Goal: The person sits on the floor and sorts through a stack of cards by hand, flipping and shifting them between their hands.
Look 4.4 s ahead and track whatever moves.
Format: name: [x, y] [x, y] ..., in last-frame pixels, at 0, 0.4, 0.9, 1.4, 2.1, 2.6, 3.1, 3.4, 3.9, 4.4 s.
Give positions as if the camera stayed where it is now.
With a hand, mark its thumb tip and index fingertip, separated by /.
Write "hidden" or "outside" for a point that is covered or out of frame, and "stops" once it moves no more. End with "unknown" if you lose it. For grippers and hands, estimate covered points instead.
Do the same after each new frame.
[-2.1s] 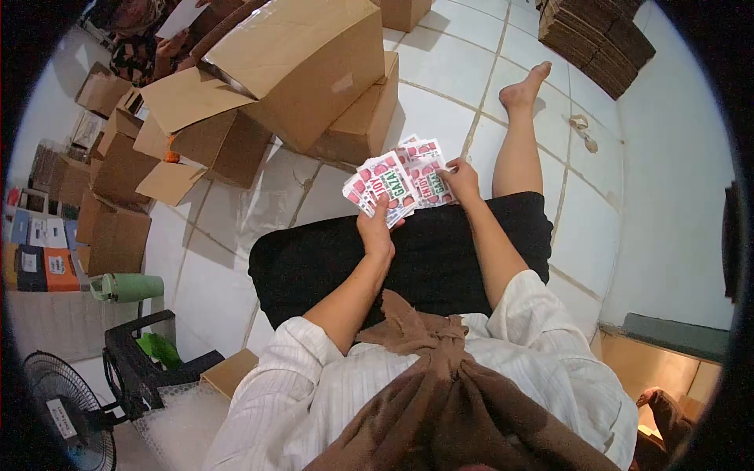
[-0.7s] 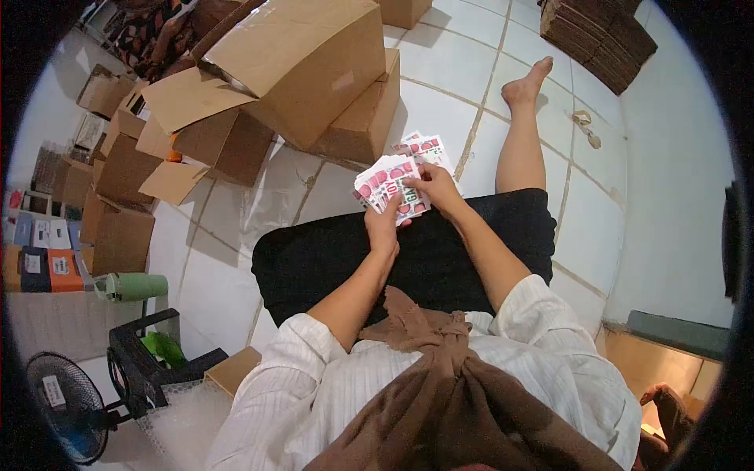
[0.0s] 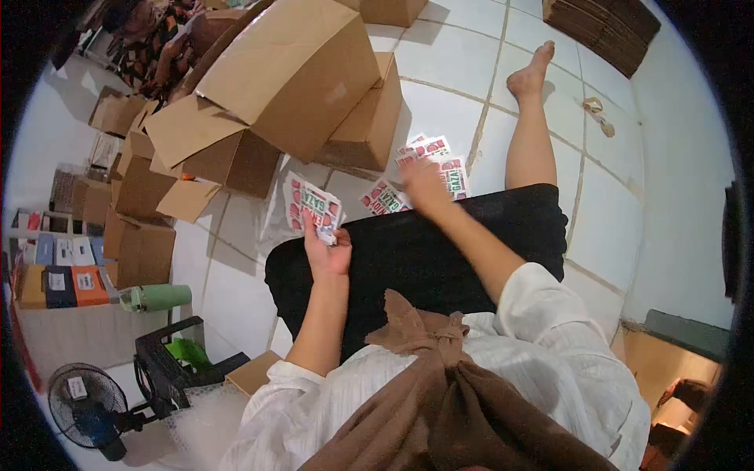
stack of printed cards: [312, 207] [332, 200] [340, 200] [355, 196] [381, 191] [371, 195] [378, 192] [369, 194] [377, 194] [377, 194]
single pink printed card: [384, 198] [380, 195] [390, 185] [400, 176] [395, 191] [411, 182] [435, 177] hidden hidden hidden
left hand: [305, 213]/[315, 205] [322, 205]/[333, 198] [328, 205]/[340, 200] [347, 200]/[356, 197] [380, 195]/[384, 192] [379, 195]/[385, 192] [369, 196]/[377, 195] stops
right hand: [409, 184]/[403, 173] [382, 212]/[385, 203] [379, 195]/[384, 182] [409, 161]/[413, 163] [414, 208]/[431, 223] [418, 179]/[416, 180] [444, 155]/[458, 148] [410, 178]/[411, 181] [423, 163]/[442, 153] [447, 157]/[444, 160]

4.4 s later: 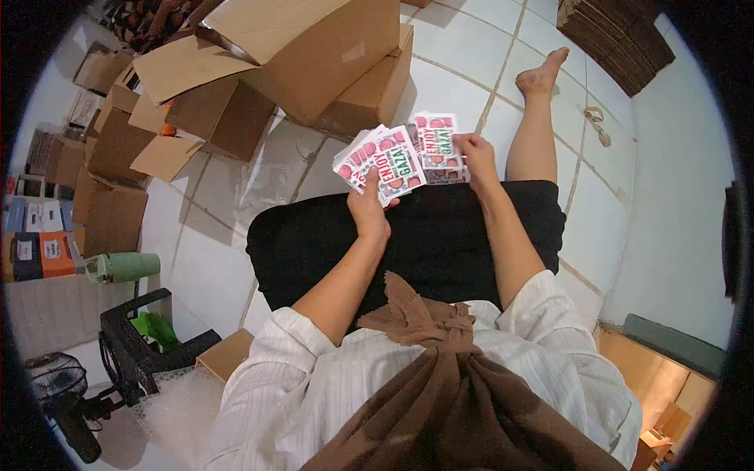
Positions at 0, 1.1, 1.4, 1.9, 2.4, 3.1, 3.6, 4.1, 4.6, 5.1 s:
right hand: [455, 138]/[451, 141] [452, 148]/[461, 143] [400, 163]/[410, 161] [452, 148]/[463, 143] [416, 151]/[415, 159] [403, 159]/[407, 161] [459, 140]/[472, 138] [411, 158]/[410, 166] [449, 142]/[460, 142] [447, 137]/[449, 144]

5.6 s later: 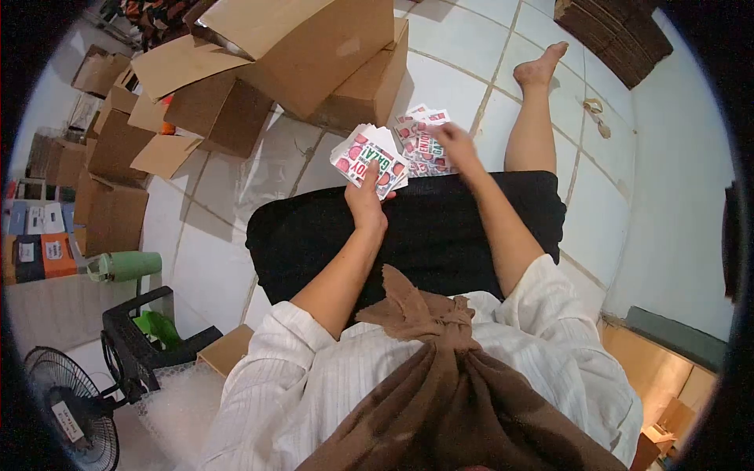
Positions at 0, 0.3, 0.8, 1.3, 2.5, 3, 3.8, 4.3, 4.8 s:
right hand: [426, 133]/[433, 130] [397, 157]/[404, 154] [446, 142]/[454, 140] [405, 146]/[404, 153] [404, 153]/[408, 160] [446, 133]/[450, 136] [451, 127]/[451, 134] [402, 153]/[410, 156] [448, 132]/[459, 131]

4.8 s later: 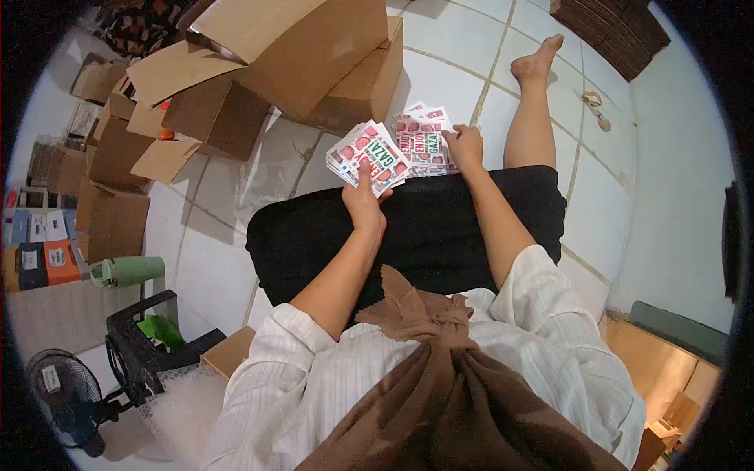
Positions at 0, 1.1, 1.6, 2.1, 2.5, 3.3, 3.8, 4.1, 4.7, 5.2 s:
stack of printed cards: [369, 157] [372, 158] [366, 158] [362, 157] [359, 157] [395, 158] [400, 156] [397, 153] [438, 172] [434, 177]
pile of pink printed cards: [423, 140] [423, 140] [423, 140] [423, 140] [396, 107] [430, 106] [427, 113] [408, 107] [384, 104] [411, 107]
left hand: [365, 160]/[369, 162] [367, 161]/[368, 161] [366, 160]/[368, 160] [352, 161]/[357, 160] [349, 162]/[354, 162] [389, 157]/[394, 160] [393, 155]/[398, 158] [392, 154]/[399, 156] [431, 167]/[435, 171] [426, 174]/[422, 165]
right hand: [445, 130]/[456, 128] [434, 127]/[448, 124] [411, 144]/[411, 145] [407, 141]/[437, 110] [400, 145]/[411, 109] [434, 185]/[440, 179] [464, 147]/[470, 141] [449, 147]/[455, 133] [423, 127]/[409, 113] [460, 139]/[458, 137]

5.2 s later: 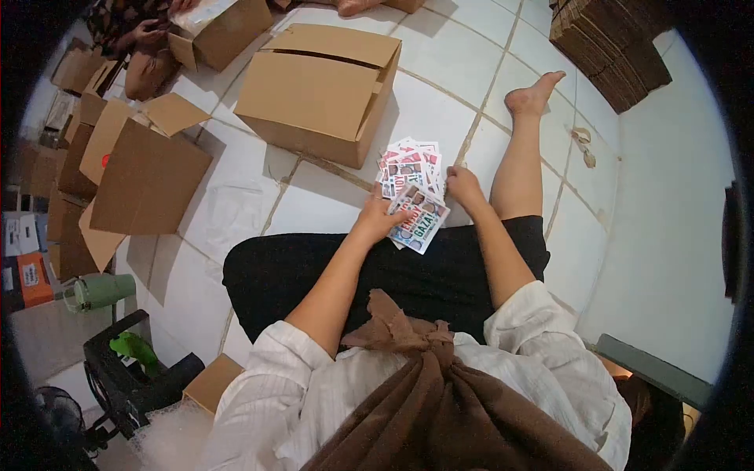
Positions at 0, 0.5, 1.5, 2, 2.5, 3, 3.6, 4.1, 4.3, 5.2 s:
stack of printed cards: [417, 218] [417, 215] [413, 222] [349, 193] [342, 196] stops
pile of pink printed cards: [410, 168] [406, 167] [393, 169] [437, 167] [494, 249] [475, 349] [475, 362] [469, 357] [467, 362] [417, 310]
left hand: [409, 217]/[405, 204] [413, 216]/[406, 203] [412, 220]/[384, 185] [342, 195]/[327, 195] [408, 225]/[413, 181] [393, 283]/[458, 274] [447, 328]/[491, 316] [436, 325]/[490, 317] [433, 318]/[487, 310] [377, 246]/[426, 241]
right hand: [447, 178]/[444, 174] [416, 170]/[426, 180] [403, 173]/[403, 167] [452, 173]/[454, 165] [484, 240]/[474, 218] [483, 304]/[473, 285] [496, 292]/[474, 278] [485, 293]/[476, 281] [468, 307]/[455, 296] [445, 296]/[445, 276]

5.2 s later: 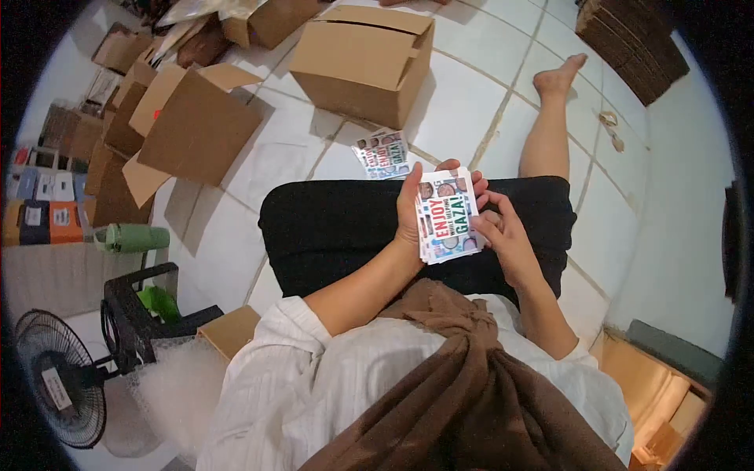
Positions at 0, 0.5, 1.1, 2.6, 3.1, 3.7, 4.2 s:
stack of printed cards: [382, 154] [382, 154] [384, 155] [393, 160] [394, 160] [409, 157] [385, 145]
pile of pink printed cards: [448, 214] [467, 177] [465, 135] [465, 131] [460, 129] [464, 103] [511, 91]
left hand: [412, 162]/[456, 163] [392, 140]/[421, 126] [366, 141]/[344, 145] [386, 155]/[371, 144] [388, 156]/[376, 143] [408, 156]/[397, 141] [371, 144]/[381, 132]
right hand: [475, 218]/[476, 205] [480, 179]/[475, 173] [465, 135]/[468, 134] [431, 143]/[435, 129] [451, 152]/[471, 112] [453, 115]/[466, 94] [470, 244]/[458, 204]

